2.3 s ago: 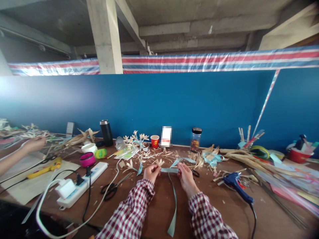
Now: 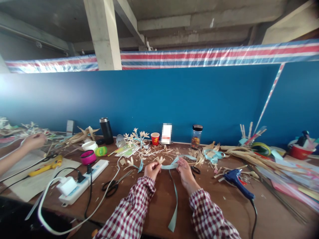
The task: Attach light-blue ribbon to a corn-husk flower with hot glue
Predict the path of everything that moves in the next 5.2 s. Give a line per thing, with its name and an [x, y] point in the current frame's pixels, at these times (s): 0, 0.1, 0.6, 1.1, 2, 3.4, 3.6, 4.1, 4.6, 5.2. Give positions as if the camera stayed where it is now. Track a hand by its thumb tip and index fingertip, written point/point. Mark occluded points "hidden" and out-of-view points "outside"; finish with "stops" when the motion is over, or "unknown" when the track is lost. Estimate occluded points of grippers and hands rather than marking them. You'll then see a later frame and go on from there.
right hand: [178, 168]/[179, 158] [179, 168]/[179, 158] [178, 166]/[178, 161] [179, 164]/[181, 169] [180, 163]/[183, 168] stops

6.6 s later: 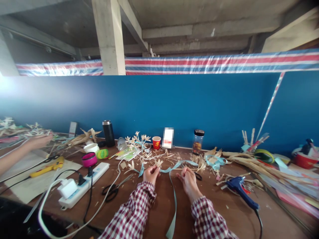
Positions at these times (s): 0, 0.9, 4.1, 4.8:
corn-husk flower: [159, 164] [159, 164] [159, 165] [169, 164]
left hand: [160, 167]/[159, 167] [160, 167]/[159, 167] [161, 167]/[159, 167] [171, 167]/[169, 167]
right hand: [183, 171]/[185, 173] [183, 172]/[185, 173] [164, 178]/[158, 175] [173, 170]/[169, 170]

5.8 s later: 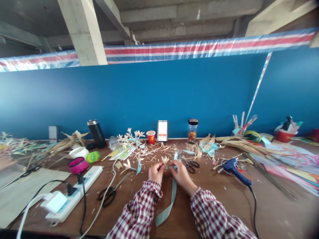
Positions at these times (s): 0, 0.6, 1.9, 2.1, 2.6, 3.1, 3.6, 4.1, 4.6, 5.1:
corn-husk flower: [165, 161] [163, 161] [164, 162] [164, 166] [160, 168] stops
short light-blue ribbon: [168, 167] [168, 167] [167, 167] [167, 171] [167, 173] [167, 172] [168, 173] [166, 172] [163, 174] [163, 173]
left hand: [166, 164]/[165, 163] [163, 165]/[163, 163] [161, 168]/[160, 165] [159, 172]/[159, 168] [159, 174]/[160, 171] [158, 175]/[160, 172] [158, 175]/[161, 171] [158, 176]/[161, 172] [159, 176]/[161, 171] [158, 179]/[161, 176]
right hand: [171, 167]/[170, 166] [170, 165]/[172, 169] [174, 166]/[173, 165] [175, 168]/[173, 166] [174, 170]/[174, 172] [176, 168]/[175, 171] [178, 169]/[176, 167] [171, 169]/[168, 168] [169, 176]/[165, 177] [168, 176]/[166, 178]

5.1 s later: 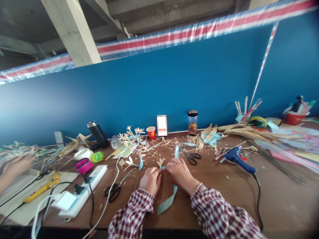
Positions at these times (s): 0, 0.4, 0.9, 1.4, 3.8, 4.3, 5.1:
short light-blue ribbon: [163, 167] [164, 168] [164, 168] [164, 168] [169, 171] [170, 171] [172, 169]

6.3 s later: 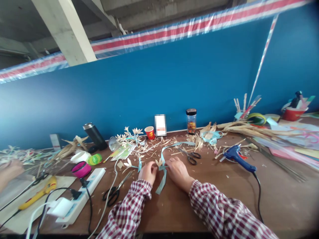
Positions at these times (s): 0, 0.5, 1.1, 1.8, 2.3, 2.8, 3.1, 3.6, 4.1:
corn-husk flower: [159, 163] [163, 160] [154, 157] [156, 155] [166, 165] [165, 167] stops
short light-blue ribbon: [163, 167] [164, 166] [159, 162] [162, 157] [172, 170] [173, 171] [175, 169] [176, 170] [179, 167]
long light-blue ribbon: [162, 155] [162, 155] [166, 160] [178, 140] [186, 147] stops
left hand: [156, 168]/[156, 164] [163, 161]/[161, 163] [155, 159]/[153, 158] [158, 157]/[156, 156] [168, 166]/[165, 168] [167, 181]/[169, 174] [167, 182]/[170, 176] [168, 183]/[170, 177] [170, 184]/[171, 176]
right hand: [168, 166]/[167, 167] [171, 164]/[169, 165] [168, 171]/[167, 172] [177, 136]/[177, 134] [175, 168]/[176, 168] [177, 170]/[178, 169] [182, 165]/[182, 164] [185, 163]/[184, 160] [217, 165]/[216, 161]

